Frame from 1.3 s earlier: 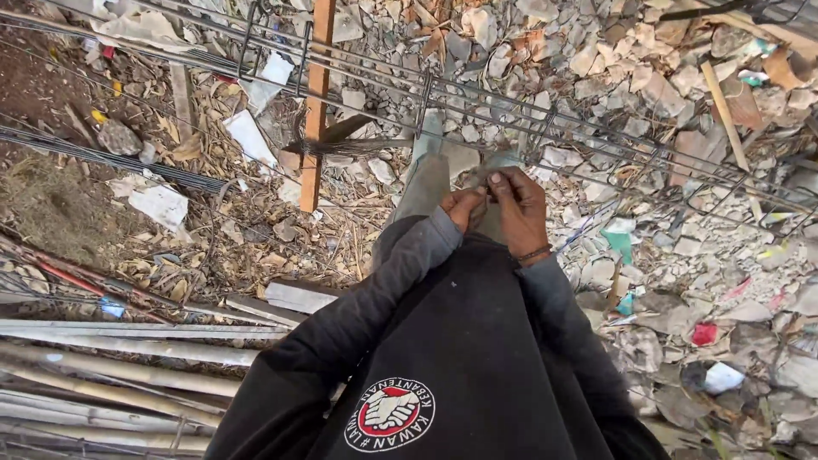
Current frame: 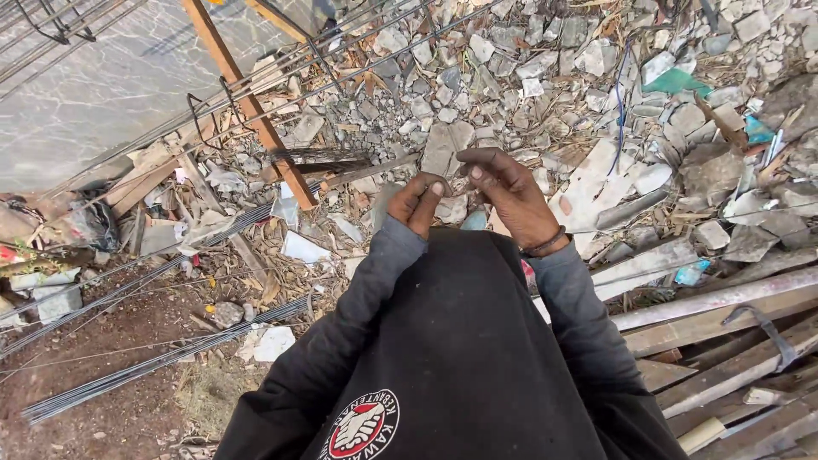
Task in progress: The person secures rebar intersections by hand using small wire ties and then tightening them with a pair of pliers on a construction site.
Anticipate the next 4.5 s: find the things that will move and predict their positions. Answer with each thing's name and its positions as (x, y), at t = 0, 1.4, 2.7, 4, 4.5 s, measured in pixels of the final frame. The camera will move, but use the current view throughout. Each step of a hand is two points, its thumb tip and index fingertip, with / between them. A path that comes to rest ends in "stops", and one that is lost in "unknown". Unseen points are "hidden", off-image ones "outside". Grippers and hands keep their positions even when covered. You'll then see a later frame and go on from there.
small thin wire tie: (455, 181) (425, 165) (371, 152) (357, 150) (338, 164)
left hand: (441, 186)/(447, 189) (415, 176)/(418, 165) (384, 182)/(380, 173) (373, 178)/(387, 174) (340, 192)/(351, 189)
right hand: (472, 173)/(460, 161) (437, 157)/(428, 163) (379, 149)/(380, 143) (353, 137)/(342, 133) (331, 144)/(321, 140)

